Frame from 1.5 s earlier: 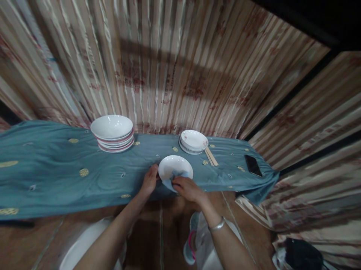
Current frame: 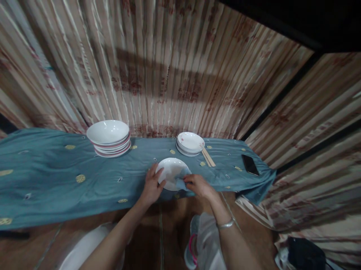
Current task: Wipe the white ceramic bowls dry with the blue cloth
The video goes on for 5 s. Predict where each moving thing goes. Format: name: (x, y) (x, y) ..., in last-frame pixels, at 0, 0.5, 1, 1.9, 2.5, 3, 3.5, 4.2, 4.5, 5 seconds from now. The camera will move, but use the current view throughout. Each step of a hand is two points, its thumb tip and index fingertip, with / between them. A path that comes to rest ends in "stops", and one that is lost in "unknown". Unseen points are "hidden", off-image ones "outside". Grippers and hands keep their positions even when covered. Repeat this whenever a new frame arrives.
small white ceramic bowl: (173, 174) (172, 174) (174, 162) (173, 166) (167, 167) (164, 168) (170, 165) (171, 167) (168, 167) (165, 171)
light blue cloth: (183, 181) (194, 169) (199, 157) (170, 158) (175, 166) (175, 166) (168, 160) (180, 164) (177, 167) (175, 168)
left hand: (166, 179)/(165, 171) (174, 191)/(179, 194) (169, 167)/(170, 169) (162, 168)/(161, 167) (158, 166)/(158, 167) (153, 166)/(155, 165) (157, 167)/(155, 169) (162, 165)/(160, 167) (158, 165)/(157, 167) (154, 170)/(154, 170)
right hand: (188, 186)/(183, 188) (195, 170)/(193, 168) (201, 159)/(201, 157) (162, 165)/(161, 153) (179, 160)/(179, 152) (168, 173)/(173, 162) (158, 173)/(160, 158) (183, 156)/(182, 149) (181, 159)/(180, 154) (178, 164)/(176, 159)

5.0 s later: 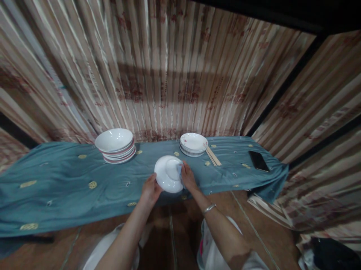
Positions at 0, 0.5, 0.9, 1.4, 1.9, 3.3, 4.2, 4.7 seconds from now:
small white ceramic bowl: (170, 173) (169, 172) (167, 171) (165, 171) (163, 167) (169, 168) (162, 168) (159, 166)
light blue cloth: (179, 170) (179, 170) (177, 170) (174, 174) (173, 172) (172, 170) (169, 176) (164, 186)
left hand: (159, 173)/(158, 173) (157, 172)/(158, 171) (158, 171)/(158, 170) (153, 170)/(153, 168) (149, 167)/(151, 161) (163, 168)/(165, 166) (152, 168)/(151, 166) (148, 166)/(147, 162)
right hand: (182, 165)/(181, 161) (182, 166)/(181, 160) (178, 173)/(178, 165) (175, 179)/(175, 168) (170, 179)/(176, 166) (180, 160)/(180, 149) (175, 164)/(176, 160) (165, 181)/(172, 172)

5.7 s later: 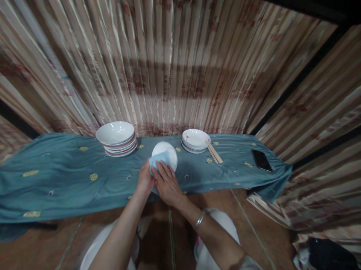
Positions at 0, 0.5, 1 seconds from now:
light blue cloth: (160, 161) (163, 155) (170, 168)
right hand: (156, 182)/(150, 168) (159, 172)/(154, 159) (176, 159)/(176, 147)

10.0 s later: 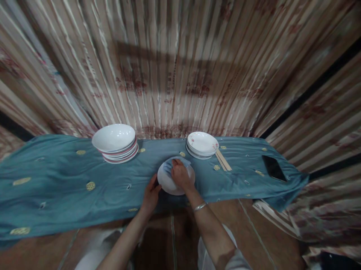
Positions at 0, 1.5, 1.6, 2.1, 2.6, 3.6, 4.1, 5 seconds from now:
light blue cloth: (173, 166) (175, 163) (172, 163) (166, 182) (185, 179) (168, 182) (183, 180) (172, 160)
right hand: (174, 168)/(171, 162) (176, 171)/(171, 167) (171, 173)/(165, 169) (168, 190)/(163, 194) (186, 185)/(185, 187) (172, 190)/(164, 188) (187, 187)/(183, 187) (172, 170)/(168, 162)

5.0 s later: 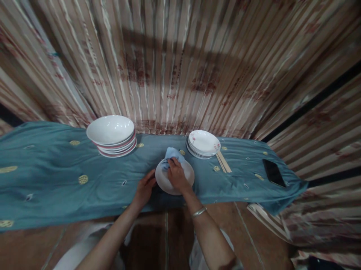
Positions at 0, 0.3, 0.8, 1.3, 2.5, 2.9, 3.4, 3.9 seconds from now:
light blue cloth: (171, 157) (165, 160) (160, 175) (172, 189) (187, 164) (177, 159) (159, 163) (161, 189)
left hand: (158, 178)/(160, 170) (157, 179)/(160, 170) (156, 179)/(160, 173) (160, 178)/(161, 171) (159, 178)/(160, 170) (158, 179)/(160, 171) (154, 176)/(152, 167) (153, 173)/(151, 167)
right hand: (170, 168)/(167, 159) (162, 174)/(158, 163) (164, 188)/(155, 185) (175, 195)/(169, 199) (190, 167)/(186, 167) (180, 163)/(175, 156) (160, 175)/(153, 166) (174, 200)/(160, 198)

